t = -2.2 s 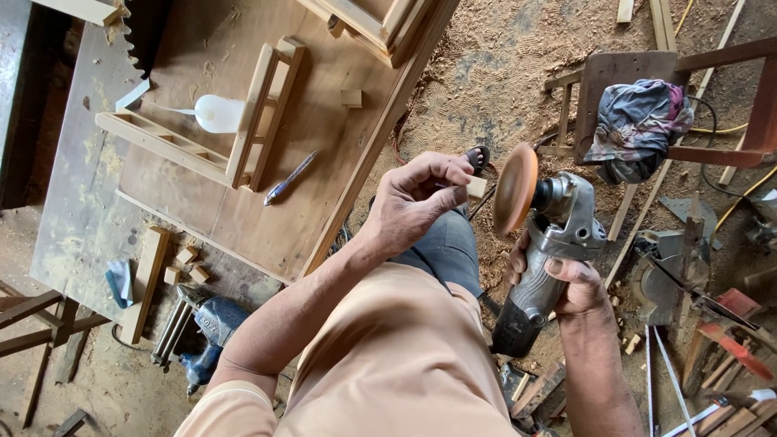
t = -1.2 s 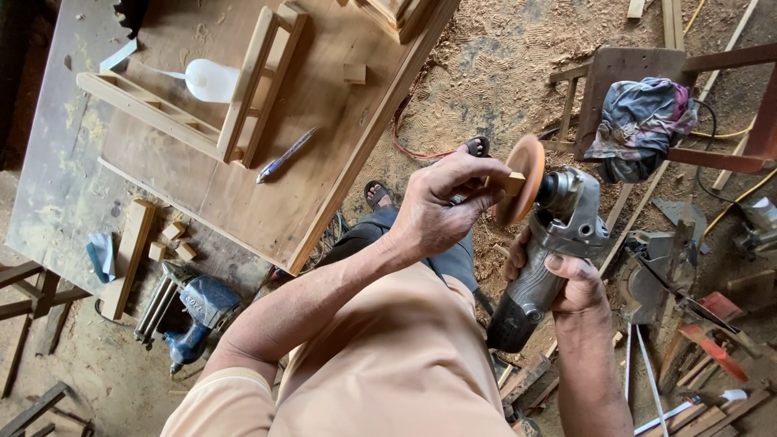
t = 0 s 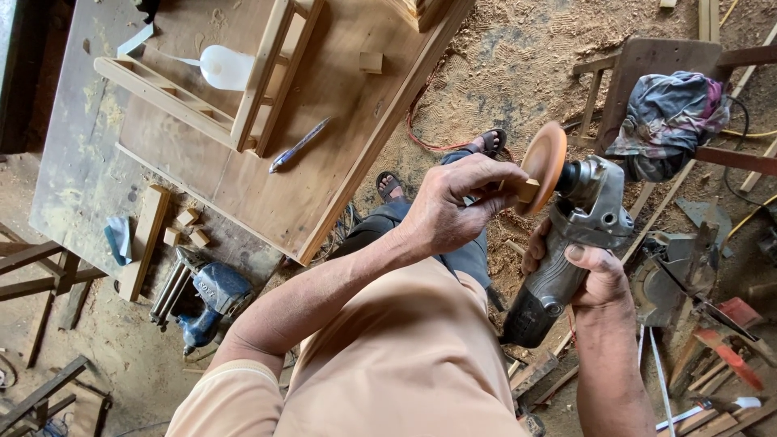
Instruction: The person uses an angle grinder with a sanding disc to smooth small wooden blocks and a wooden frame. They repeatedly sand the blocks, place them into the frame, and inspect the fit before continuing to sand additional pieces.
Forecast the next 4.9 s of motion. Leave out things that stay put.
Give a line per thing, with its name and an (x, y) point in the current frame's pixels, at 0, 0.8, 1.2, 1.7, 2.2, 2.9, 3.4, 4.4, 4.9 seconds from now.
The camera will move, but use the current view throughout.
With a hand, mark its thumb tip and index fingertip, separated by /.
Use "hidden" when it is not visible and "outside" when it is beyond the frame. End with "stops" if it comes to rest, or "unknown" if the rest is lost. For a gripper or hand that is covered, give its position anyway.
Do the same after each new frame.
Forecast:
angle grinder with sanding disc: (573, 239) (651, 249) (654, 248) (632, 250) (598, 254) (573, 248) (565, 249) (612, 230) (570, 210)
small wooden block: (524, 188) (526, 127) outside outside hidden hidden hidden (573, 44) (553, 109)
left hand: (519, 189)/(525, 176) (507, 138)/(515, 102) outside outside outside outside outside (534, 48)/(545, 26) (519, 127)/(526, 104)
right hand: (570, 256)/(538, 229) (659, 257)/(630, 237) (659, 256)/(627, 236) (637, 257)/(610, 238) (601, 261)/(580, 241) (579, 255)/(564, 235) (573, 253)/(559, 233) (608, 245)/(584, 214) (563, 229)/(535, 198)

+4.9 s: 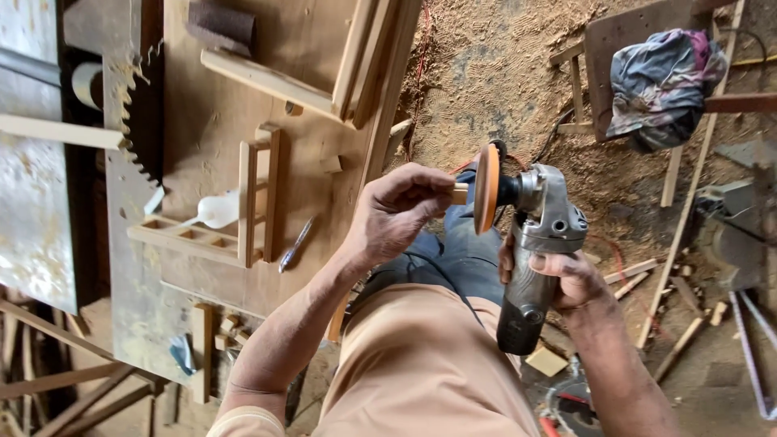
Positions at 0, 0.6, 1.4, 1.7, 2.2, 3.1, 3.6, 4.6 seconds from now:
angle grinder with sanding disc: (538, 245) (505, 236) (521, 242) (521, 243) (523, 242) (599, 247) (474, 302) (151, 313)
small wooden block: (459, 192) (444, 191) (466, 201) (466, 200) (469, 202) (343, 183) (325, 192) (325, 192)
left hand: (450, 199)/(449, 178) (440, 195)/(437, 177) (458, 207)/(457, 189) (459, 205)/(458, 190) (463, 205)/(462, 191) (336, 188)/(336, 176) (448, 339)/(464, 345) (206, 320)/(185, 327)
right hand: (535, 267)/(504, 240) (511, 259)/(484, 239) (528, 261)/(500, 242) (529, 264)/(501, 244) (534, 263)/(505, 245) (635, 254)/(596, 222) (531, 289)/(491, 252) (416, 246)/(408, 224)

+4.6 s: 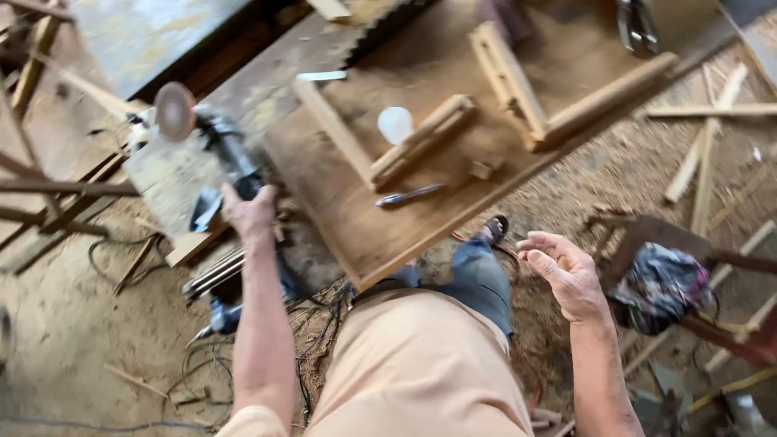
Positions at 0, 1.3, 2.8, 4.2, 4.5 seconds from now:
angle grinder with sanding disc: (226, 143) (249, 144) stops
small wooden block: (481, 170) hidden (648, 106) (646, 145) (640, 141)
L-shaped wooden frame: (540, 127) (532, 113) (659, 24) (678, 66) (676, 59)
left hand: (268, 187)/(243, 178) (507, 118)/(503, 113) (641, 76)/(621, 43) (676, 97)/(666, 53) (669, 88)/(661, 44)
right hand: (531, 253)/(531, 235) (515, 116)/(521, 91) (660, 83)/(651, 51) (661, 132)/(660, 100) (656, 133)/(667, 122)

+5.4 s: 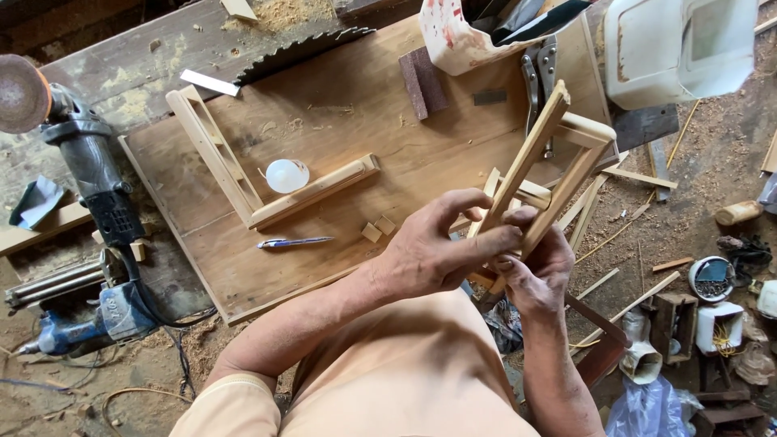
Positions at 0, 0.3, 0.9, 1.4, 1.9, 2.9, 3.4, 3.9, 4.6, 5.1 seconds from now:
angle grinder with sanding disc: (90, 163) (90, 163) (90, 163) (90, 163) (90, 163) (104, 218) (63, 222) (369, 383) (446, 411) (390, 400)
small wooden block: (510, 225) (506, 230) (488, 216) (483, 212) (446, 276) (295, 279) (295, 279) (295, 279) (295, 279) (307, 304)
L-shaped wooden frame: (534, 188) (532, 179) (491, 179) (478, 183) (462, 198) (443, 216) (443, 216) (443, 216) hidden hidden
left hand: (491, 245)/(505, 223) (493, 237)/(510, 218) (486, 240)/(487, 228) (474, 230)/(467, 245) (453, 289)/(458, 274) (78, 189)/(37, 179) (85, 206)/(67, 208) (327, 415)/(320, 362) (319, 319)/(320, 329) (302, 309)/(298, 306)
right hand: (505, 254)/(517, 215) (491, 242)/(519, 191) (487, 234)/(490, 200) (509, 208)/(483, 195) (471, 216)/(478, 199) (460, 308)/(455, 298) (401, 353)/(402, 345) (365, 389)/(368, 361) (460, 411)/(455, 395) (384, 400)/(382, 384)

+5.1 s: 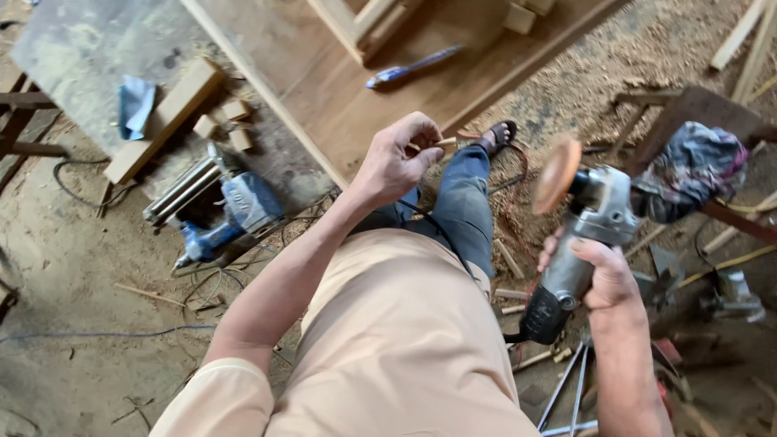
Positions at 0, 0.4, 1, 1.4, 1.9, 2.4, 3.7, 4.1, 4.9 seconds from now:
angle grinder with sanding disc: (580, 249) (565, 254) (560, 251) (555, 251) (556, 245) (561, 241) (561, 233) (562, 234) (574, 233)
small wooden block: (444, 143) (507, 184) (516, 196) (515, 191) (516, 188) (519, 188) (519, 179) (520, 182) (516, 195)
left hand: (439, 151)/(435, 146) (500, 183)/(508, 173) (512, 195)/(516, 190) (510, 189)/(515, 188) (509, 188)/(515, 188) (512, 189)/(517, 188) (510, 181)/(514, 182) (513, 183)/(517, 184) (508, 199)/(516, 202)
right hand: (572, 249)/(560, 235) (545, 264)/(533, 242) (544, 268)/(536, 244) (539, 267)/(533, 242) (538, 262)/(530, 239) (543, 258)/(533, 238) (540, 262)/(532, 238) (539, 263)/(533, 238) (546, 256)/(537, 231)

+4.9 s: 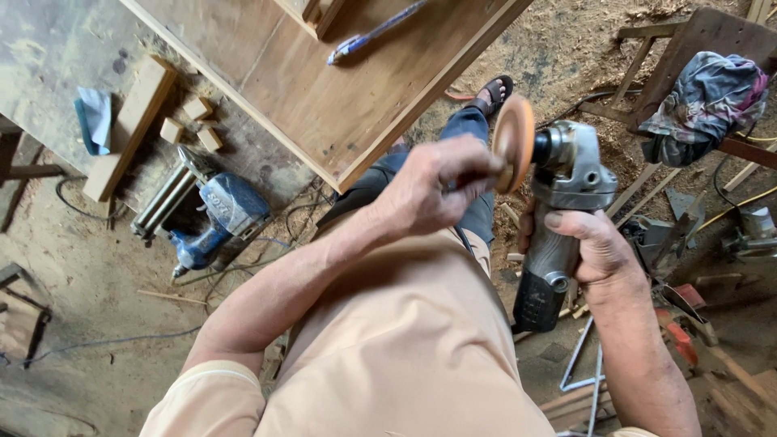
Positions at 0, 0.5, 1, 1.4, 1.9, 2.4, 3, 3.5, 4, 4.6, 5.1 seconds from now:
angle grinder with sanding disc: (561, 216) (687, 218) (533, 214) (57, 187) (68, 45) outside outside stops
small wooden block: (498, 174) (394, 118) (370, 128) (404, 105) (445, 78) (483, 53) outside outside outside outside outside
left hand: (495, 175)/(503, 179) (397, 132)/(374, 110) (463, 258)/(503, 257) (350, 209)/(236, 128) (203, 84)/(156, 80) (190, 98)/(152, 104) outside outside outside outside outside
right hand: (546, 229)/(535, 202) (747, 221)/(711, 155) (643, 170)/(596, 117) (332, 133)/(323, 82) (407, 138)/(400, 127) (475, 65)/(492, 56) outside outside outside outside outside

